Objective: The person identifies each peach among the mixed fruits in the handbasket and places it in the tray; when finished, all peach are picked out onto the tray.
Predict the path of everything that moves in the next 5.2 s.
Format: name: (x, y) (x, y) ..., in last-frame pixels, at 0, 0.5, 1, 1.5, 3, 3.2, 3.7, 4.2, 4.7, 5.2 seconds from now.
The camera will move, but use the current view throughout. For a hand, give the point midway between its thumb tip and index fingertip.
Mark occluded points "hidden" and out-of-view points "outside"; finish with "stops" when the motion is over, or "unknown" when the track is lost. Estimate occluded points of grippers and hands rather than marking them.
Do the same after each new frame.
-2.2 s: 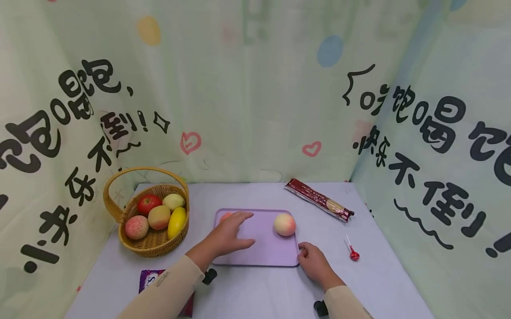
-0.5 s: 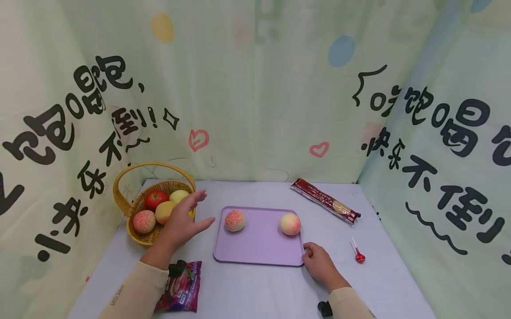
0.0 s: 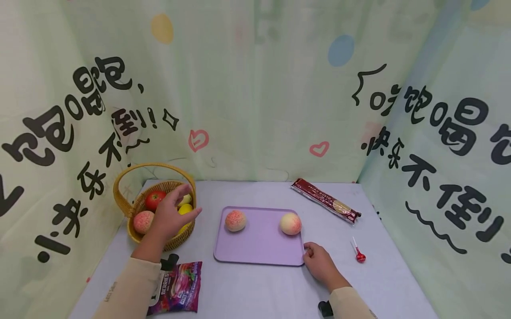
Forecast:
left hand: (204, 196) (195, 193) (189, 187) (187, 188) (183, 201) (183, 204) (182, 207) (180, 212) (182, 210) (182, 205)

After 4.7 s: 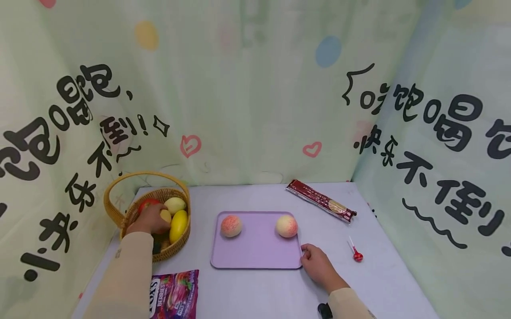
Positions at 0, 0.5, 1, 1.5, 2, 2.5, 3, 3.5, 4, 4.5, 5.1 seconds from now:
yellow peach with red blush: (162, 218) (161, 215) (159, 211) (163, 206) (164, 201) (164, 202) (180, 212) (195, 222) (208, 231) (216, 237) (224, 244)
left hand: (177, 217) (176, 212) (176, 207) (177, 200) (177, 195) (178, 195) (193, 207) (208, 217) (221, 226) (229, 231) (236, 238)

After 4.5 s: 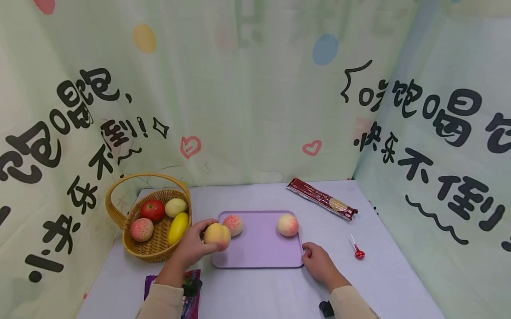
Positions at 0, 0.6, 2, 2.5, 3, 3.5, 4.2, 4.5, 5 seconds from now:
yellow peach with red blush: (216, 237) (225, 244) (224, 252) (229, 244) stops
left hand: (230, 231) (237, 238) (237, 234) (231, 231) (222, 225) (201, 215) (178, 207) (171, 206) (168, 210)

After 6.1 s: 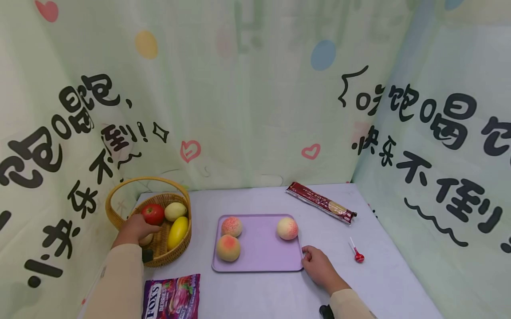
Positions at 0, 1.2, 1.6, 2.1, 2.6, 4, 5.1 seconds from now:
pink speckled peach: (144, 236) (153, 229) (153, 226) (156, 222) (161, 223) (210, 240) (244, 247)
left hand: (164, 225) (166, 225) (166, 220) (171, 216) (178, 218) (225, 235) (257, 243)

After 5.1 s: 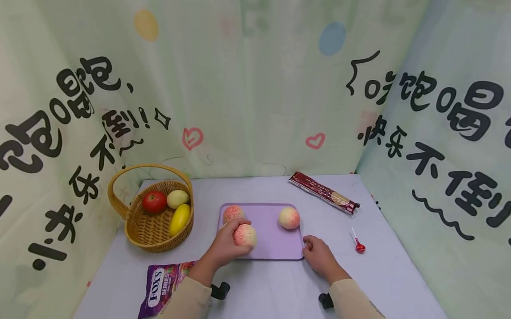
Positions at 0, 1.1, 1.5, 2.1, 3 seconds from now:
pink speckled peach: (245, 237) (262, 238) (267, 237) (270, 242) (268, 243)
left hand: (259, 233) (275, 235) (281, 233) (282, 235) (276, 233)

